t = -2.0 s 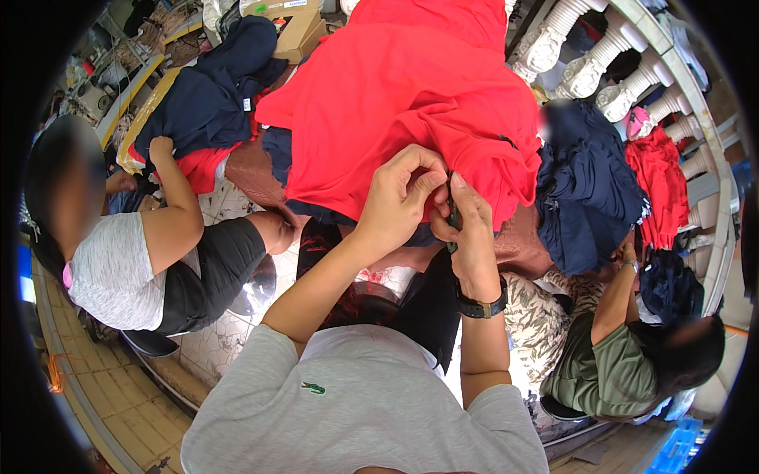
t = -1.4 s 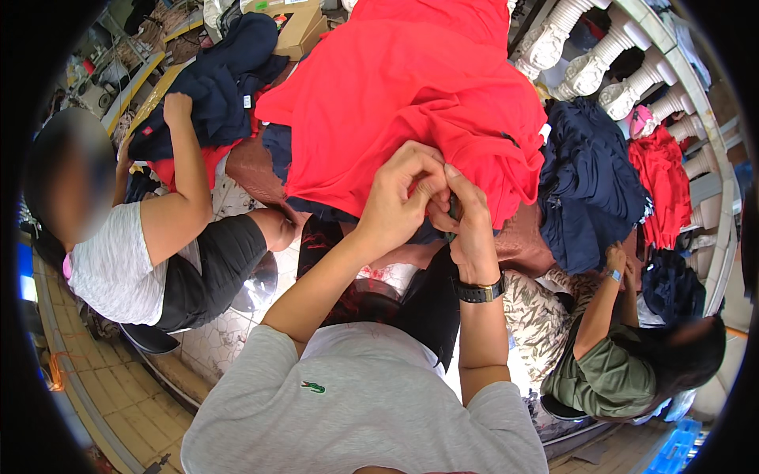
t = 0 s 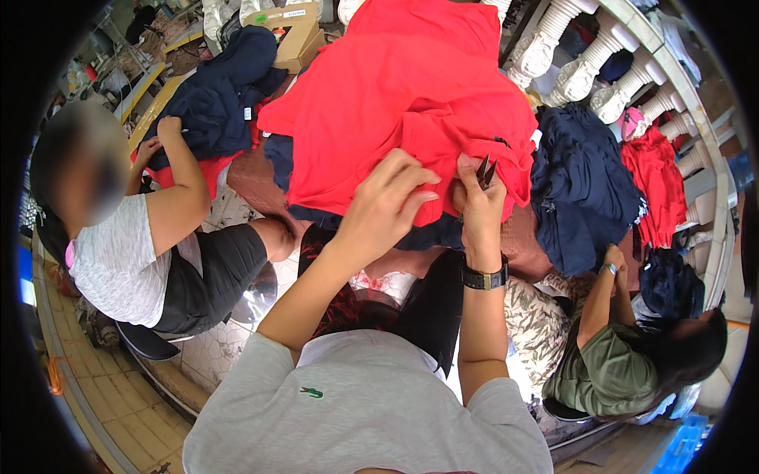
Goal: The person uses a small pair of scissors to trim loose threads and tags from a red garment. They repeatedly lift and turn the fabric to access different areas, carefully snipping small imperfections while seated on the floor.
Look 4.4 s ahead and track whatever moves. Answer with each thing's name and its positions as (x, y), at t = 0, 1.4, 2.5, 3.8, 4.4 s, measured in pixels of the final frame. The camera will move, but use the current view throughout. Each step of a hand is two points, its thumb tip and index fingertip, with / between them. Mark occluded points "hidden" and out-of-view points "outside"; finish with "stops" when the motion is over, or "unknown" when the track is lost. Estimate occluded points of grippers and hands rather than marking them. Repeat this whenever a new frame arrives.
small black thread snips: (484, 175) (459, 198) (436, 204) (478, 189) (482, 191)
left hand: (430, 194)/(427, 178) (404, 165)/(406, 173) (414, 180)/(414, 182) (426, 165)/(419, 145) (401, 121)/(400, 125)
right hand: (463, 160)/(456, 168) (454, 194)/(435, 161) (438, 174)/(422, 203) (454, 169)/(454, 177) (461, 176)/(458, 178)

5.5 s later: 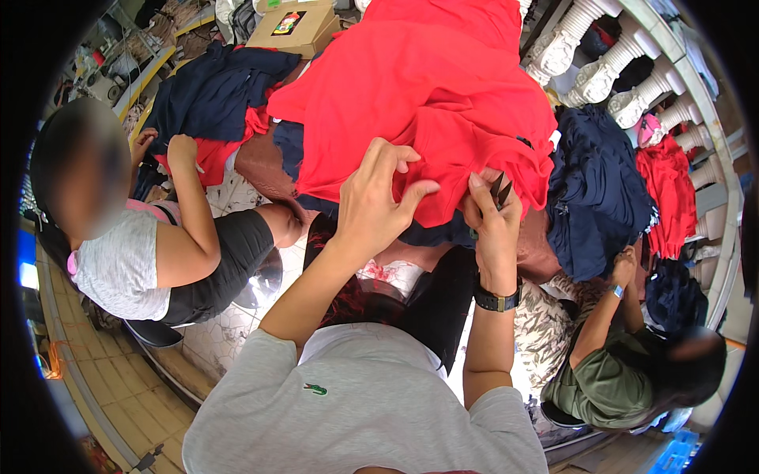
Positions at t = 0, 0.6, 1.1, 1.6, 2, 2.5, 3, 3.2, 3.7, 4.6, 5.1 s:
red T-shirt: (417, 109) (420, 108) (416, 110) (414, 108) (416, 109) (413, 99) (414, 94) (415, 92) (412, 101) stops
small black thread snips: (498, 194) (500, 197) (460, 204) (436, 199) (441, 199) (508, 191) (481, 162) (474, 164) (469, 166) (463, 171) (459, 170)
left hand: (430, 179)/(415, 159) (430, 172)/(419, 168) (418, 163)/(419, 168) (424, 169)/(422, 176) (425, 190)/(423, 186) (422, 170)/(421, 151) (428, 157)/(432, 137) (425, 146)/(430, 136) (422, 139)/(423, 144) (409, 134)/(412, 140) (421, 138)/(420, 145)
right hand: (474, 177)/(472, 179) (479, 179)/(476, 184) (450, 188)/(429, 202) (438, 169)/(427, 203) (438, 171)/(439, 207) (466, 173)/(476, 156) (454, 149)/(448, 152) (448, 152)/(442, 155) (446, 156)/(440, 159) (441, 158)/(434, 162) (436, 160)/(431, 162)

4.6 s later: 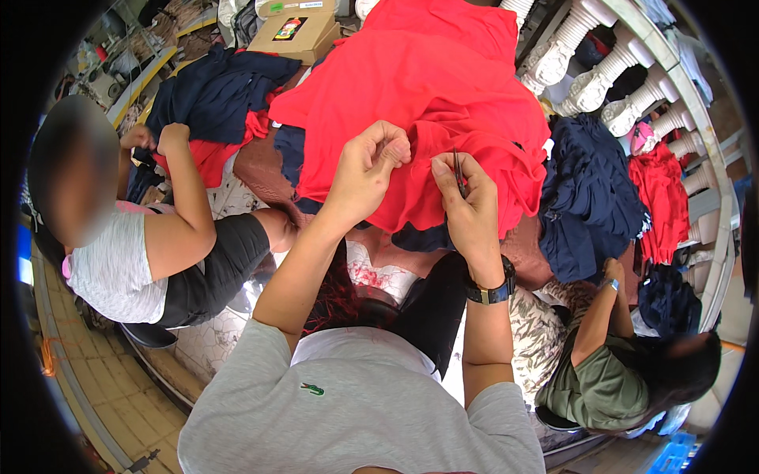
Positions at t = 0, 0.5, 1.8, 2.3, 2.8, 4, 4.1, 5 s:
red T-shirt: (415, 111) (415, 110) (416, 113) (417, 115) (418, 111) (422, 101) (430, 94) (438, 111)
small black thread snips: (459, 178) (455, 177) (477, 186) (430, 216) (487, 221) (502, 128) (505, 136) (508, 203)
left hand: (408, 141)/(411, 147) (419, 146)/(419, 152) (421, 186)/(416, 184) (417, 192)/(413, 192) (394, 229)/(388, 211) (429, 171)/(435, 161) (434, 146)/(434, 134) (408, 139)/(406, 121)
right hand: (438, 164)/(431, 169) (433, 166)/(428, 169) (457, 172)/(458, 164) (437, 192)/(417, 223) (458, 198)/(473, 200) (467, 117)/(483, 114) (471, 125)/(484, 120) (485, 194)/(497, 188)

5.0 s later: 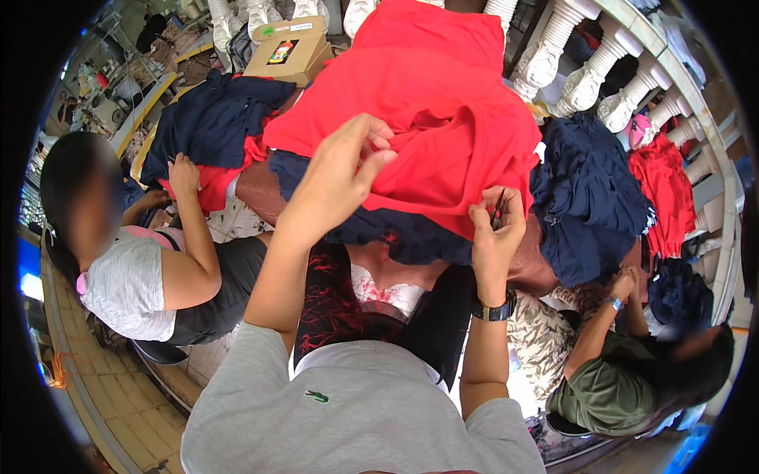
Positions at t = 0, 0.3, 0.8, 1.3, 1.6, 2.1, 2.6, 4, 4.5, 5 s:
red T-shirt: (417, 124) (401, 129) (382, 120) (393, 134) (394, 118) (406, 130) (420, 132) (408, 127) (401, 116) (393, 109)
small black thread snips: (497, 210) (462, 202) (463, 84) (540, 192) (465, 189) (476, 78) (540, 116) (471, 199) (410, 145) (389, 141)
left hand: (390, 155)/(386, 138) (333, 133)/(335, 119) (350, 149)/(348, 120) (380, 197)/(378, 180) (387, 157)/(390, 136) (332, 68)/(329, 55) (302, 95)/(353, 63) (389, 138)/(383, 145) (377, 137)/(384, 143) (382, 141)/(387, 145)
right hand: (474, 203)/(485, 196) (435, 191)/(434, 173) (442, 82)/(437, 64) (506, 169)/(516, 154) (435, 172)/(436, 172) (476, 77)/(482, 63) (540, 125)/(538, 105) (452, 185)/(463, 169) (408, 150)/(412, 138) (405, 148)/(401, 142)

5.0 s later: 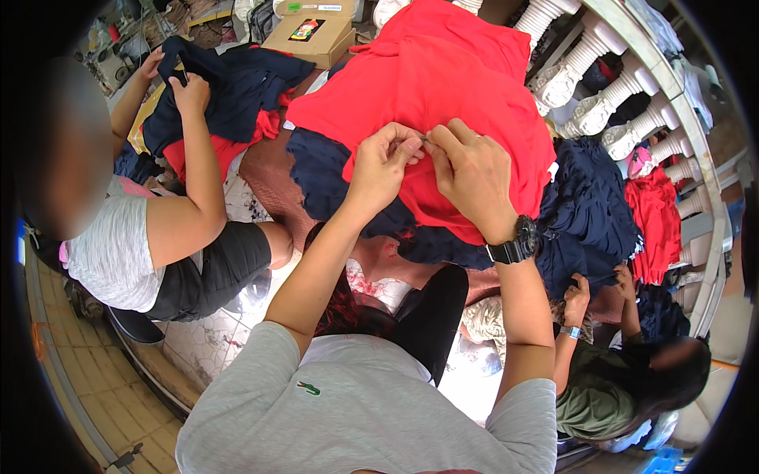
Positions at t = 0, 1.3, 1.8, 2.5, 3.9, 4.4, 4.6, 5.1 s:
red T-shirt: (433, 109) (441, 122) stops
small black thread snips: (428, 140) (481, 207) (480, 210) (460, 173) (453, 200) (467, 188) (463, 190) (461, 211)
left hand: (418, 138)/(421, 143) (430, 163)/(419, 158) (423, 165)/(416, 165) (421, 160)/(416, 164) (414, 161)/(416, 163) (419, 160)/(416, 162) (424, 161)/(418, 163) (421, 168)/(420, 173)
right hand: (442, 149)/(440, 143) (462, 191)/(479, 184) (462, 193)/(478, 183) (456, 170)/(438, 170) (461, 177)/(439, 207) (445, 169)/(458, 170) (437, 170)/(451, 171) (434, 182)/(452, 184)

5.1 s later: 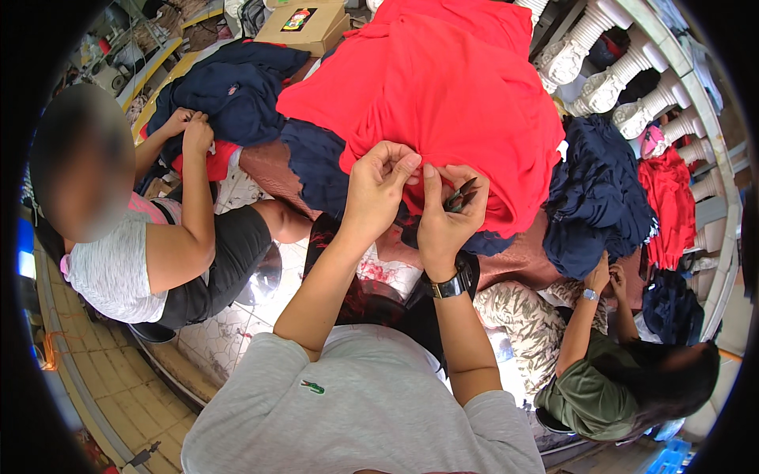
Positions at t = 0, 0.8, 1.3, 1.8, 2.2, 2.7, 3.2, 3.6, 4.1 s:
small black thread snips: (459, 198) (421, 174) (420, 171) (475, 182) (474, 175) (477, 177) (493, 153) (466, 168) (432, 188)
left hand: (414, 153)/(414, 158) (409, 157)/(410, 161) (412, 159)/(412, 164) (409, 157)/(410, 162) (419, 165)/(412, 158) (422, 161)/(420, 143) (414, 145)/(415, 146) (411, 145)/(415, 149) (414, 156)/(412, 159)
right hand: (428, 168)/(447, 169) (431, 169)/(417, 193) (426, 158)/(416, 191) (445, 165)/(452, 174) (443, 156)/(447, 170) (447, 159)/(447, 178) (468, 133)/(474, 169) (442, 163)/(429, 192) (429, 156)/(420, 187)

